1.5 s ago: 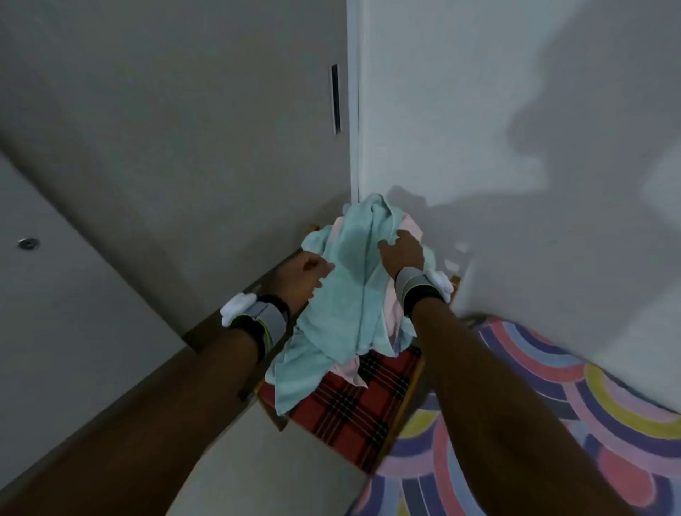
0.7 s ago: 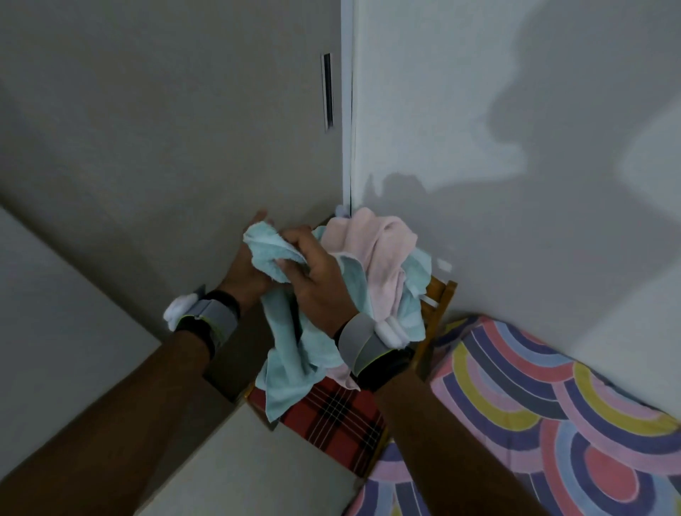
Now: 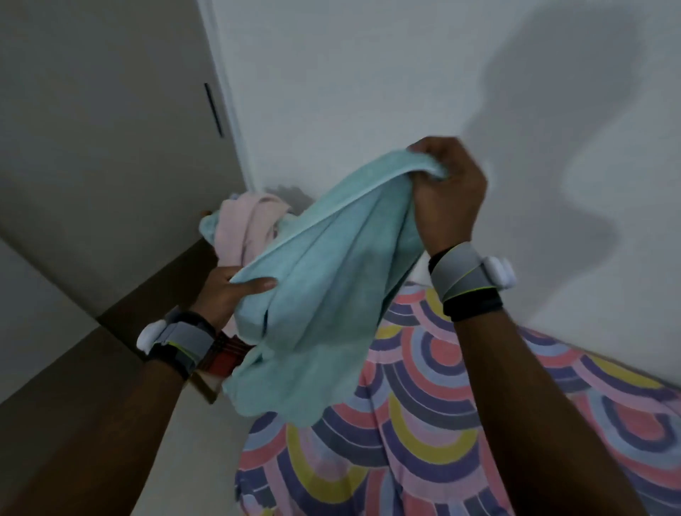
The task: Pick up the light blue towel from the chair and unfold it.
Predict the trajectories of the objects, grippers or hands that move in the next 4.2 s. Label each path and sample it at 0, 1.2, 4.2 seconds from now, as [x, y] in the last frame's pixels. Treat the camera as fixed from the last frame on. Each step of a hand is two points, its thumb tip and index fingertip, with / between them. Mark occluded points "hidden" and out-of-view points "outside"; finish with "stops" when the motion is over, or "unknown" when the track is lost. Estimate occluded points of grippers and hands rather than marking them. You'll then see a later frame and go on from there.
light blue towel: [325, 293] [485, 415] [414, 444]
left hand: [268, 285]/[256, 290] [320, 360]/[320, 362] unknown
right hand: [433, 170]/[430, 154] outside [584, 497]/[567, 481]

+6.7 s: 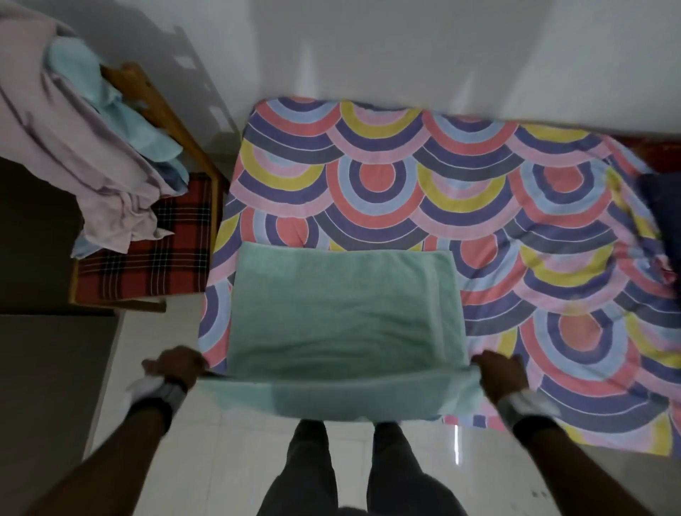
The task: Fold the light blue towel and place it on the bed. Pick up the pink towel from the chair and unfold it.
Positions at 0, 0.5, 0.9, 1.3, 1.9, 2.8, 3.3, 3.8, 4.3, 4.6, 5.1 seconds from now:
light blue towel: [346, 335] [338, 293] [354, 295] [379, 288] [420, 296] [330, 172] [293, 161] stops
pink towel: [75, 154] [75, 154] [75, 154] [75, 154] [75, 154] [75, 154] [75, 154] [12, 90] outside outside [112, 277]
left hand: [208, 360]/[202, 368] [257, 243]/[242, 247] [256, 241]/[249, 238] [339, 213]/[336, 203] [411, 259]/[389, 244] [263, 121]/[266, 130] [247, 192]/[242, 180] [11, 80]/outside outside [58, 199]/[55, 185] [143, 239]/[158, 229]
right hand: [480, 380]/[470, 363] [345, 288]/[345, 266] [236, 358]/[240, 351] [326, 313]/[324, 305] [448, 325]/[468, 330] [375, 134]/[378, 140] [332, 180]/[348, 175] [172, 142]/[165, 129] [37, 86]/[44, 96] [19, 144]/[35, 154] [239, 131]/[242, 144]

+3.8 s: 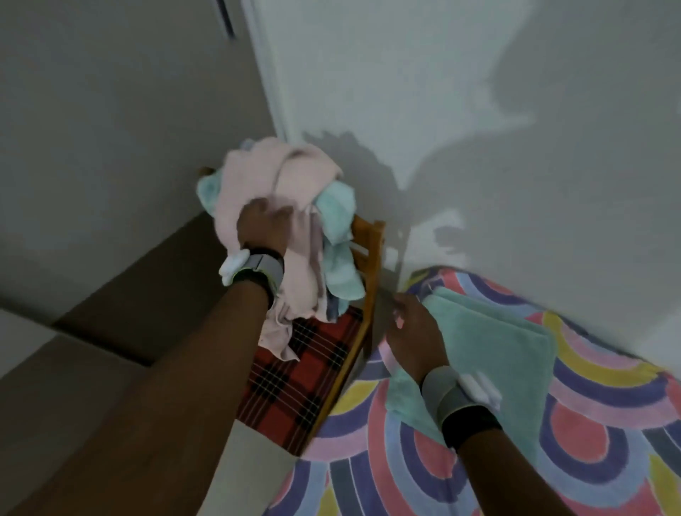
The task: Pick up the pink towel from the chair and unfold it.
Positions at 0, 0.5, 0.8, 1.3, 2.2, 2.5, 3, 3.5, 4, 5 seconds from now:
pink towel: [285, 218] [265, 225] [238, 347] hidden hidden hidden hidden hidden outside hidden
left hand: [288, 208]/[261, 199] [253, 206]/[254, 202] [282, 405]/[290, 386] unknown
right hand: [390, 320]/[388, 301] [312, 230]/[310, 237] [275, 297]/[277, 304] unknown

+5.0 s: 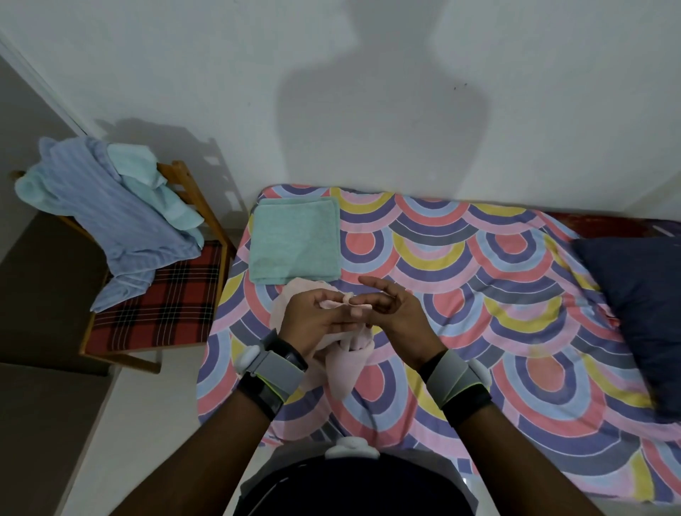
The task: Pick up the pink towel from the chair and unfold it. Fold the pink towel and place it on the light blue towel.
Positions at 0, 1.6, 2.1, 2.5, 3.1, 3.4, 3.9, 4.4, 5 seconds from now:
pink towel: [338, 346] [358, 384] [396, 321] [330, 356] [331, 471] [335, 415] [344, 332] [338, 331] [374, 320]
right hand: [357, 314]/[361, 282] [497, 323]/[496, 326] [566, 185]/[556, 186] [610, 286]/[596, 280] outside [493, 465]/[483, 458] [432, 304]/[428, 295] [240, 402]/[229, 373] [354, 355]/[359, 345]

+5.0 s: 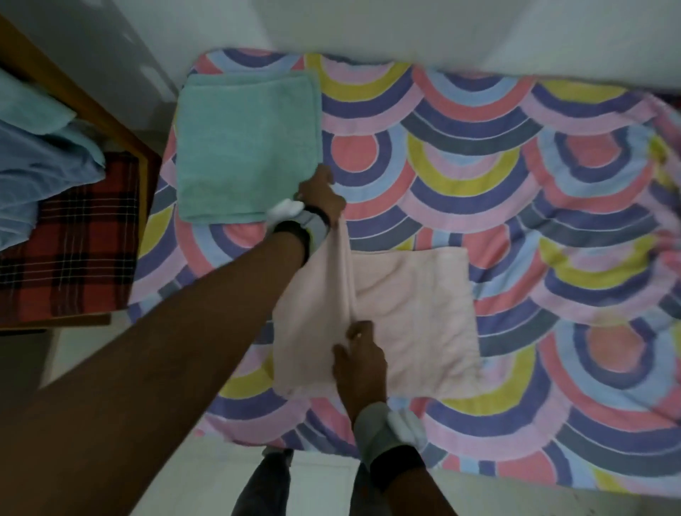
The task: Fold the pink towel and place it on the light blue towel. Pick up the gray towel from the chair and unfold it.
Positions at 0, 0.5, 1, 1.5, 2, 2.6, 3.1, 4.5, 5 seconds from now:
pink towel: [372, 319] [436, 324] [421, 314] [299, 144] [233, 140] [234, 126] stops
gray-blue striped towel: [37, 170] [37, 170] [37, 170] [37, 170] [37, 170] outside hidden hidden hidden
left hand: [343, 202]/[336, 189] [462, 236]/[452, 214] [379, 355]/[368, 332] [219, 146]/[223, 117] [181, 195]/[172, 185] outside outside unknown
right hand: [338, 350]/[347, 335] [464, 353]/[475, 355] [453, 346]/[447, 333] [359, 145]/[353, 113] [288, 183]/[317, 154] outside outside unknown

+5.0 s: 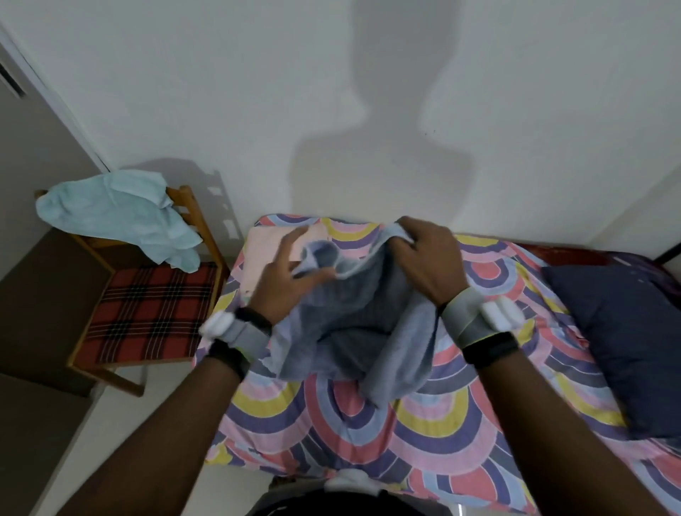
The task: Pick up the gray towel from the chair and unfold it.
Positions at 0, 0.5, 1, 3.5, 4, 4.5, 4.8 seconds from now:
gray-blue striped towel: [356, 319] [339, 305] [327, 345] [342, 351] [348, 226] [355, 330] [348, 438]
left hand: [325, 272]/[314, 236] [327, 196]/[324, 213] [341, 324]/[337, 291] [201, 276]/[200, 265] [137, 123]/[75, 149] [147, 434]/[111, 468] outside
right hand: [397, 235]/[402, 244] [391, 326]/[392, 332] [359, 293]/[357, 298] [496, 277]/[488, 261] [592, 149]/[586, 143] [582, 438]/[557, 416] outside

